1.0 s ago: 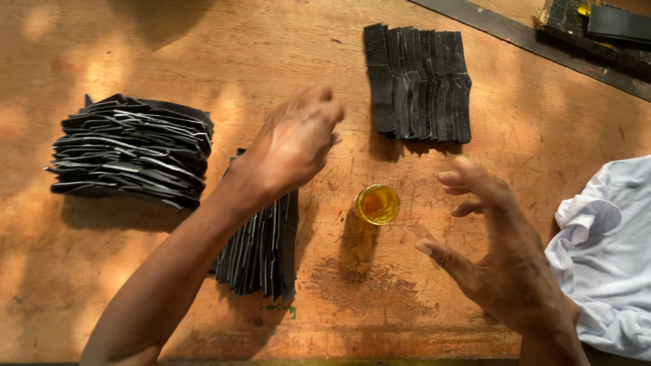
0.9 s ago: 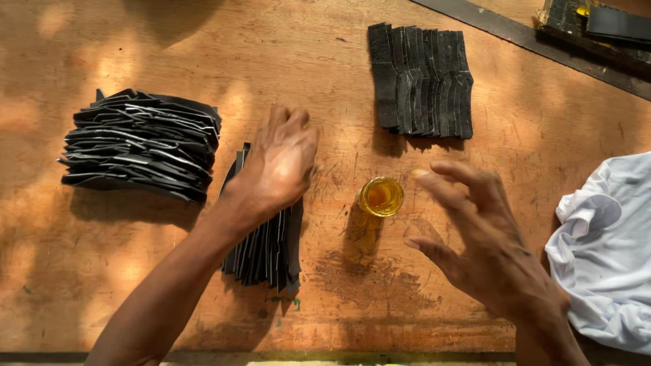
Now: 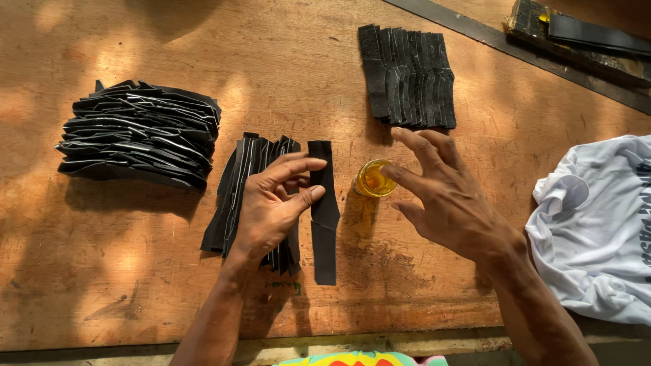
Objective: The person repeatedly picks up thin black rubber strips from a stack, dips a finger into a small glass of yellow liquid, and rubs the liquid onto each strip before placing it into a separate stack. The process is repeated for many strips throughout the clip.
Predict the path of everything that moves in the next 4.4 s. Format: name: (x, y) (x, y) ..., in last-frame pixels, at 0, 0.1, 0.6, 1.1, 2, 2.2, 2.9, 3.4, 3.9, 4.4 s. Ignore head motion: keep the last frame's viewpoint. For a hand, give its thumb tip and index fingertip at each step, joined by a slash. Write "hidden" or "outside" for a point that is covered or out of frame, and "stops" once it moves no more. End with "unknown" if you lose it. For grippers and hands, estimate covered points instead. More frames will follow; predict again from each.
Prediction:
thin black rubber strip: (324, 213) (326, 214) (329, 235) (336, 246) (333, 224) (333, 229) (334, 241) (332, 220) (328, 211) (331, 197)
left hand: (324, 191)/(324, 162) (326, 194)/(325, 165) (325, 213)/(333, 163) (332, 226)/(343, 166) (330, 207)/(334, 141) (330, 212)/(338, 144) (335, 227)/(348, 161) (325, 204)/(333, 146) (321, 210)/(320, 185) (327, 207)/(328, 179)
right hand: (393, 214)/(384, 173) (397, 217)/(388, 177) (403, 223)/(418, 173) (362, 242)/(364, 170) (367, 230)/(347, 218) (365, 223)/(347, 216) (376, 199)/(367, 168) (348, 250)/(338, 209) (392, 215)/(374, 183) (409, 216)/(411, 189)

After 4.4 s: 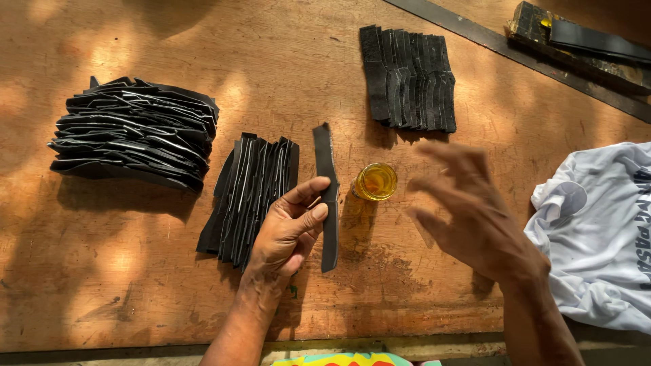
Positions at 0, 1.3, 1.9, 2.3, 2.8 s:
thin black rubber strip: (330, 198) (339, 164) (333, 157) (343, 176) (333, 182)
left hand: (325, 208)/(327, 180) (337, 217)/(333, 143) (333, 211)/(329, 140) (332, 233)/(339, 157) (329, 209)/(348, 192)
right hand: (407, 219)/(410, 192) (373, 247)/(352, 234) (368, 249)/(345, 242) (366, 209)/(342, 200) (363, 196)/(392, 111)

